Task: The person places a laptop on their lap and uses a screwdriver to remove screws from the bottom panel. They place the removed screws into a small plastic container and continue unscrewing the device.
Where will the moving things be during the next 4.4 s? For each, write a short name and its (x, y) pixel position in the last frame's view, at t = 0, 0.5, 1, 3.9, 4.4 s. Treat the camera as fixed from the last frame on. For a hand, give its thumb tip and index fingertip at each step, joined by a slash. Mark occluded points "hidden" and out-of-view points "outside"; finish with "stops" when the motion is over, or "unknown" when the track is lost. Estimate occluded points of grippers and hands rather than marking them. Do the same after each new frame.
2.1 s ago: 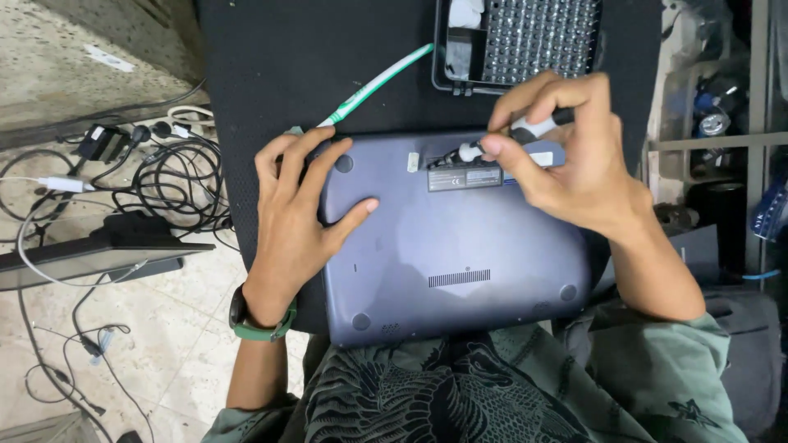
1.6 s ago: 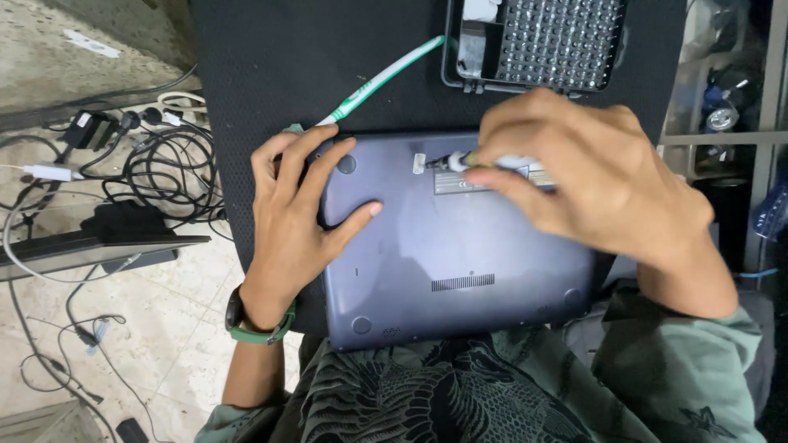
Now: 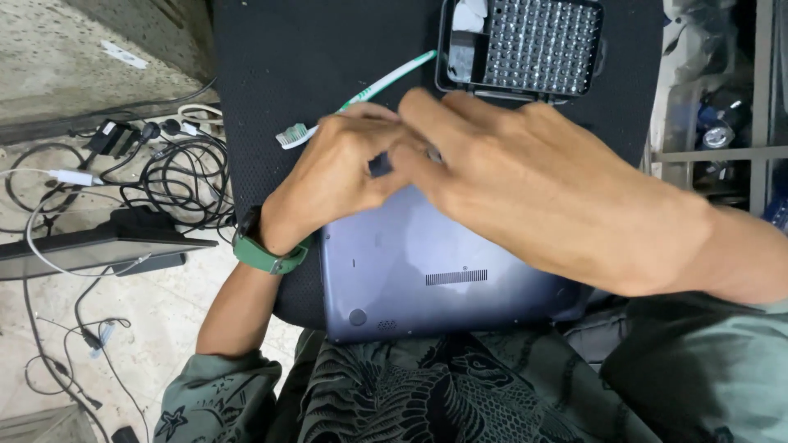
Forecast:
black and white precision screwdriver with yellow label: (432, 154) (440, 145) (437, 166) hidden (621, 130)
left hand: (418, 161)/(420, 156) (417, 162)/(413, 151) (406, 168)/(417, 159) (385, 363)/(394, 373) (567, 171)/(575, 143)
right hand: (510, 155)/(427, 150) (494, 149)/(422, 147) (514, 157)/(458, 163) outside (587, 153)/(652, 109)

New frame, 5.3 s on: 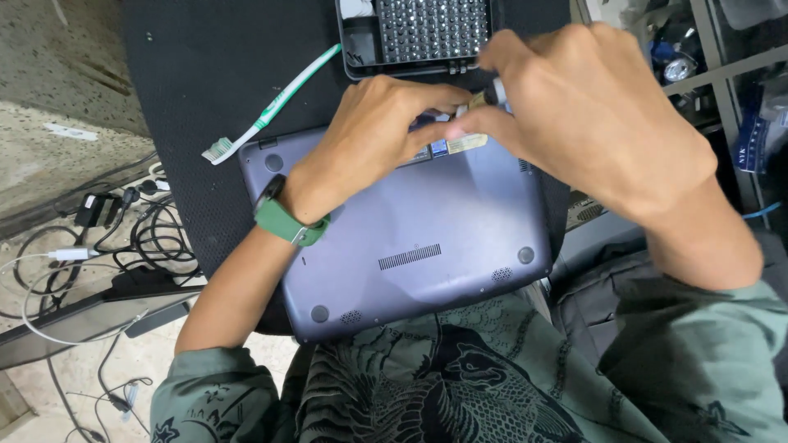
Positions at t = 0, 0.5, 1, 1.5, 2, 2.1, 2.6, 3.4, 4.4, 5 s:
black and white precision screwdriver with yellow label: (478, 101) (457, 123) (452, 119) (455, 69) outside outside outside (435, 21) (649, 156) (605, 163)
left hand: (467, 131)/(470, 103) (467, 136)/(459, 93) (472, 131)/(447, 102) (453, 126)/(455, 101) (373, 37)/(363, 12) (336, 4)/(319, 12) outside (422, 124)/(421, 92) (500, 250)/(527, 170) (510, 228)/(530, 155)
right hand: (455, 131)/(517, 65) (460, 99)/(480, 93) (434, 104)/(465, 79) (493, 102)/outside (463, 131)/(464, 133) (462, 125)/(465, 133) (408, 47)/(412, 59) (425, 53)/outside (621, 156)/(703, 144) (553, 169)/(649, 185)

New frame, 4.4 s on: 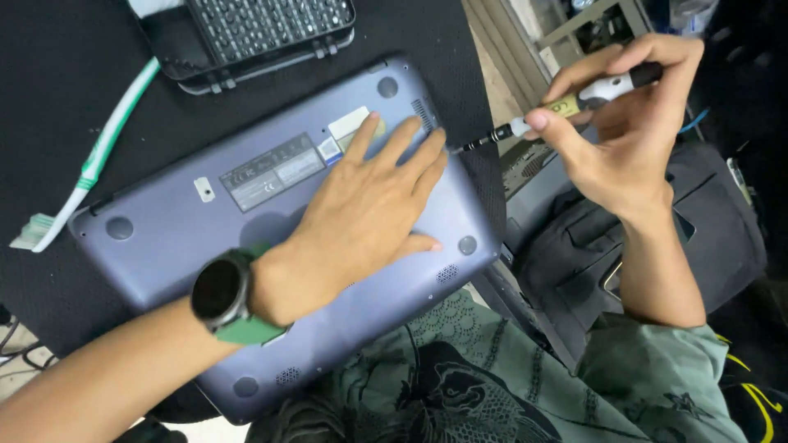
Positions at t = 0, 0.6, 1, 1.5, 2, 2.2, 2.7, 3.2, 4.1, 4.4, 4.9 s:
black and white precision screwdriver with yellow label: (563, 108) (517, 127) (493, 123) (473, 128) (471, 134) (476, 134) (475, 112) (350, 72) outside (6, 206) (66, 342)
left hand: (436, 249)/(440, 151) (440, 222)/(439, 134) (484, 167)/(465, 164) (469, 161)/(435, 156) (465, 153)/(448, 148) (465, 159)/(460, 148) (468, 164)/(454, 134) (400, 157)/(367, 123) outside (82, 290)/(43, 245) (190, 380)/(111, 322)
right hand: (532, 115)/(618, 81) (461, 149)/(572, 141) (462, 173)/(496, 85) (571, 132)/(449, 115) (560, 128)/(459, 118) (567, 137)/(452, 103) (534, 117)/(487, 11) (388, 169)/(398, 163) (106, 47)/(65, 30) (49, 263)/outside (85, 345)/outside

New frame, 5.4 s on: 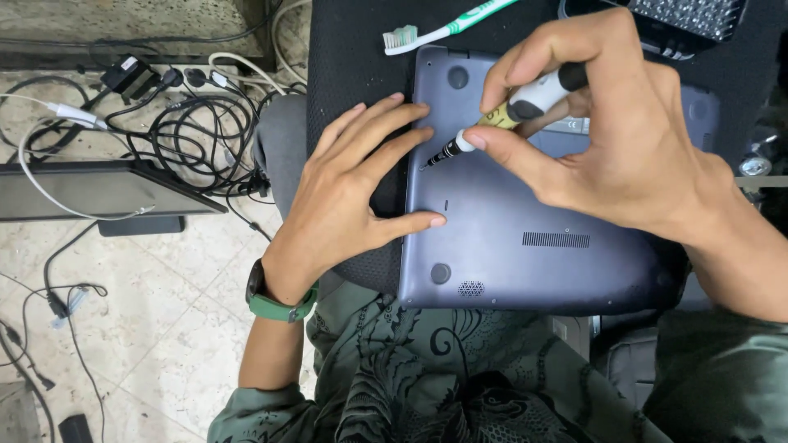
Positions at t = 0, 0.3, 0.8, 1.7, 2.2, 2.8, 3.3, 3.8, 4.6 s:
black and white precision screwdriver with yellow label: (505, 117) (476, 155) hidden hidden hidden hidden (397, 174) (326, 147) (359, 156)
left hand: (446, 217)/(430, 130) (439, 216)/(428, 136) (444, 188)/(428, 138) (456, 182)/(410, 147) (440, 185)/(423, 150) (427, 175)/(438, 157) (437, 202)/(417, 158) (423, 197)/(390, 154) (343, 149)/(388, 151)
right hand: (468, 132)/(528, 69) (415, 182)/(573, 159) (505, 134)/(494, 139) (514, 130)/(479, 125) (506, 153)/(378, 100) (508, 135)/(436, 128) (419, 168)/(427, 165) (605, 56)/(603, 38) (595, 26)/outside

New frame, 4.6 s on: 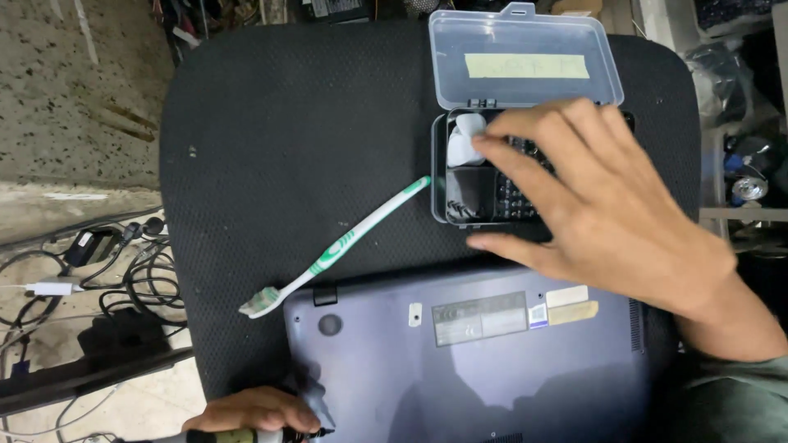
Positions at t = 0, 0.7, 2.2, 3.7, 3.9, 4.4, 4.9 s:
black and white precision screwdriver with yellow label: (244, 437) outside outside outside outside outside outside
left hand: (226, 431)/(277, 413) outside/(271, 432) outside/(624, 415) outside outside outside outside
right hand: (467, 244)/(484, 140) (480, 264)/(497, 156) outside outside outside outside outside

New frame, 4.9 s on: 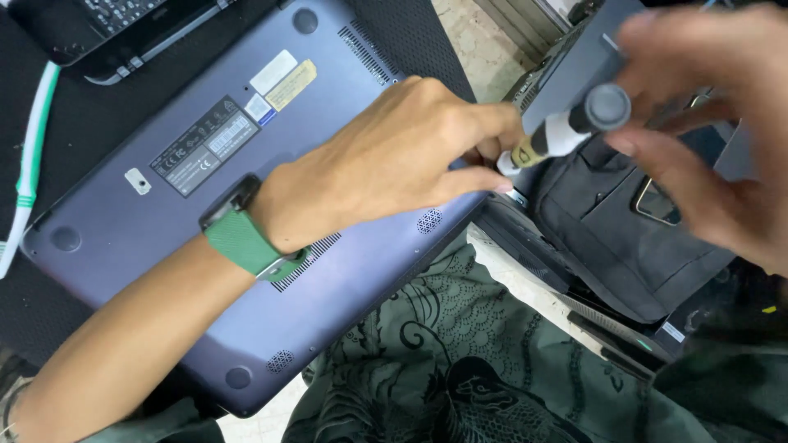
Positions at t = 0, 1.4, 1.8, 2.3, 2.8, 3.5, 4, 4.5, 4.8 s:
black and white precision screwdriver with yellow label: (548, 139) (260, 372) (482, 278) (506, 223) (496, 213) (481, 260) (452, 266) (458, 271) (462, 274)
left hand: (505, 200)/(508, 156) (265, 409)/(238, 378) (441, 320)/(396, 268) (410, 269)/(383, 236) (407, 279)/(414, 277) (407, 276)/(412, 266) (444, 284)/(417, 228) (433, 264)/(425, 255) (427, 269)/(418, 270)
right hand: (604, 154)/(615, 58) (81, 85)/(53, 47) (481, 319)/(516, 309) (494, 245)/(550, 218) (491, 229)/(536, 188) (490, 320)/(477, 258) (452, 321)/(500, 263) (452, 317)/(470, 263) (465, 304)/(464, 273)

